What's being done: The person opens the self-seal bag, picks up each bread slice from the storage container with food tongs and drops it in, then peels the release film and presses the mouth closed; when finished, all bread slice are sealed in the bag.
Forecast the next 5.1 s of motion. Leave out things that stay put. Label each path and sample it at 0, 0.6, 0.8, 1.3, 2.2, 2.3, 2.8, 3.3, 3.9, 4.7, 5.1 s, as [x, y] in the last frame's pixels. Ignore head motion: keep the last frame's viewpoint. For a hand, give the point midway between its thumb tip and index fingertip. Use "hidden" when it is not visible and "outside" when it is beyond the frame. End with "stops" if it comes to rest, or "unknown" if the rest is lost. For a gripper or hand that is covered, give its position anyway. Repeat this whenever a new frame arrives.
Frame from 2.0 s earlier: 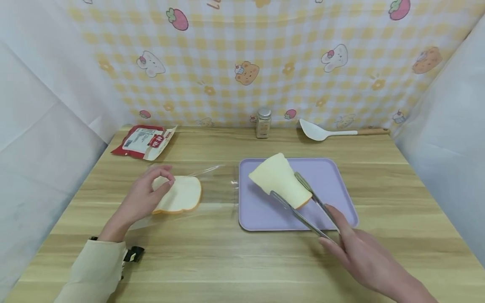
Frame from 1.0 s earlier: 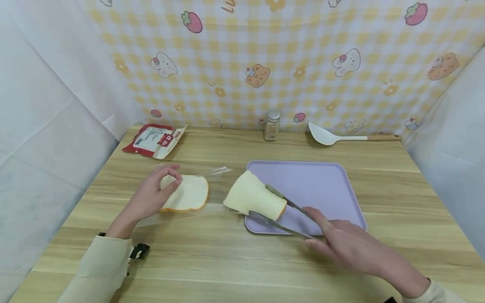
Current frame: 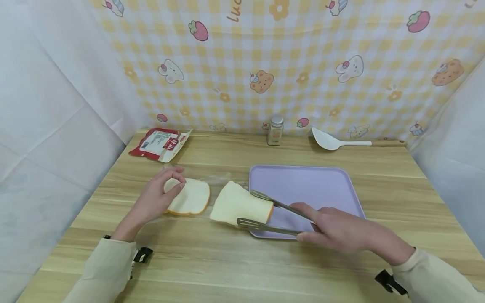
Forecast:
metal food tongs: [288, 220] [286, 223] [285, 222] [283, 221] [286, 224] [285, 225] [283, 226] [283, 226] [279, 217] [272, 214] [262, 215]
bread slice: [240, 207] [238, 210] [237, 210] [234, 208] [239, 212] [237, 213] [234, 214] [235, 214] [231, 206] [224, 202] [217, 204]
left hand: [179, 185] [187, 188] [199, 190] [205, 199] [204, 190] [204, 191] [208, 192] [207, 191] [206, 187] stops
right hand: [291, 224] [290, 227] [289, 227] [287, 227] [290, 229] [290, 229] [286, 230] [287, 231] [282, 219] [274, 217] [264, 218]

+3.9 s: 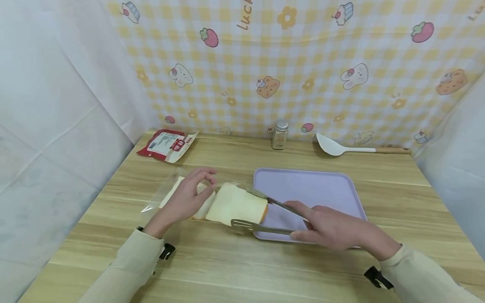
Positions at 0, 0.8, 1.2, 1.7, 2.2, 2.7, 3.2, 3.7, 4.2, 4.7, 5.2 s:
metal food tongs: [282, 219] [275, 216] [265, 217] [252, 215] [240, 213] [233, 210] [229, 208] [228, 209] [225, 208] [226, 207] [238, 205]
bread slice: [236, 206] [229, 202] [222, 204] [216, 204] [208, 201] [203, 200] [199, 199] [198, 199] [195, 196] stops
right hand: [285, 221] [277, 219] [267, 220] [252, 219] [239, 216] [232, 211] [227, 209] [226, 209] [223, 210] [224, 208] [237, 206]

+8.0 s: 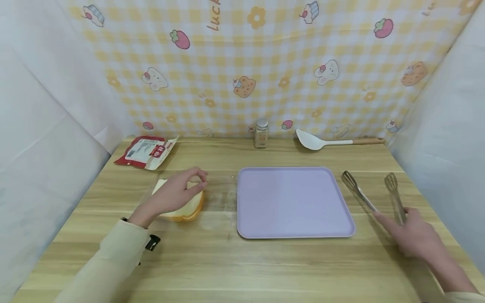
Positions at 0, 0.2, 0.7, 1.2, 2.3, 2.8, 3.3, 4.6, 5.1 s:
bread slice: [180, 201] [180, 201] [180, 201] [180, 201] [180, 201] [169, 190] [172, 184] [209, 175] [213, 195]
bread slice: [180, 207] [180, 207] [180, 207] [180, 207] [180, 207] [174, 195] [178, 186] [207, 168] [208, 189]
clear self-seal bag: [197, 202] [196, 202] [196, 202] [196, 202] [198, 196] [187, 187] [187, 176] [200, 162] [204, 175]
left hand: [202, 185] [199, 180] [203, 173] [218, 172] [217, 169] [199, 149] [190, 129] [156, 125] [168, 137]
right hand: [395, 211] [392, 214] [388, 216] [388, 216] [400, 209] [332, 197] [213, 206] [231, 147] [232, 147]

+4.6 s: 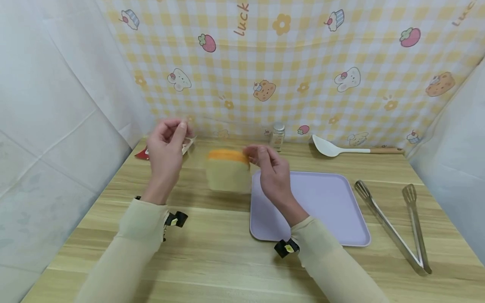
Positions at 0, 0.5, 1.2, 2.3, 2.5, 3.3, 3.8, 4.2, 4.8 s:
bread slice: [228, 173] [231, 193] [229, 192] [214, 190] [207, 190] [204, 191] stops
bread slice: [228, 165] [229, 185] [227, 185] [212, 182] [207, 182] [202, 183] stops
clear self-seal bag: [221, 160] [225, 172] [221, 175] [212, 168] [206, 167] [201, 173] stops
left hand: [182, 122] [192, 134] [193, 141] [171, 133] [159, 129] [164, 132] [171, 134] [176, 134] [181, 137]
right hand: [250, 147] [251, 148] [247, 144] [242, 152] [234, 151] unknown

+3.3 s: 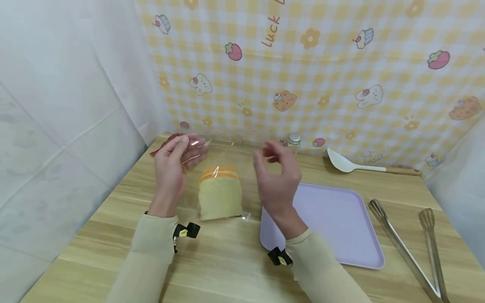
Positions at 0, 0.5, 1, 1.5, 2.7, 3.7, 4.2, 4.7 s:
left hand: [187, 135] [194, 137] [200, 138] [204, 141] [205, 145] [207, 150] [207, 149] [208, 153]

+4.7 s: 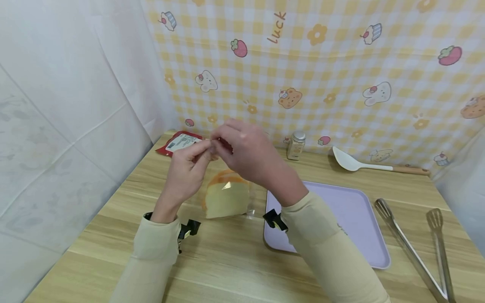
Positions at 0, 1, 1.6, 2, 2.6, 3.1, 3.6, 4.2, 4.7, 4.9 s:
thin release film strip: hidden hidden hidden [215, 133] [224, 131] [247, 130] [265, 129] [294, 128] [308, 131] [315, 132]
left hand: [213, 149] [209, 138] [209, 137] [209, 136] [202, 133] [198, 132] [196, 132] [193, 131] stops
right hand: [209, 142] [212, 135] [207, 135] [213, 132] [231, 127] [260, 122] [288, 119] [324, 117] [349, 120] [359, 121]

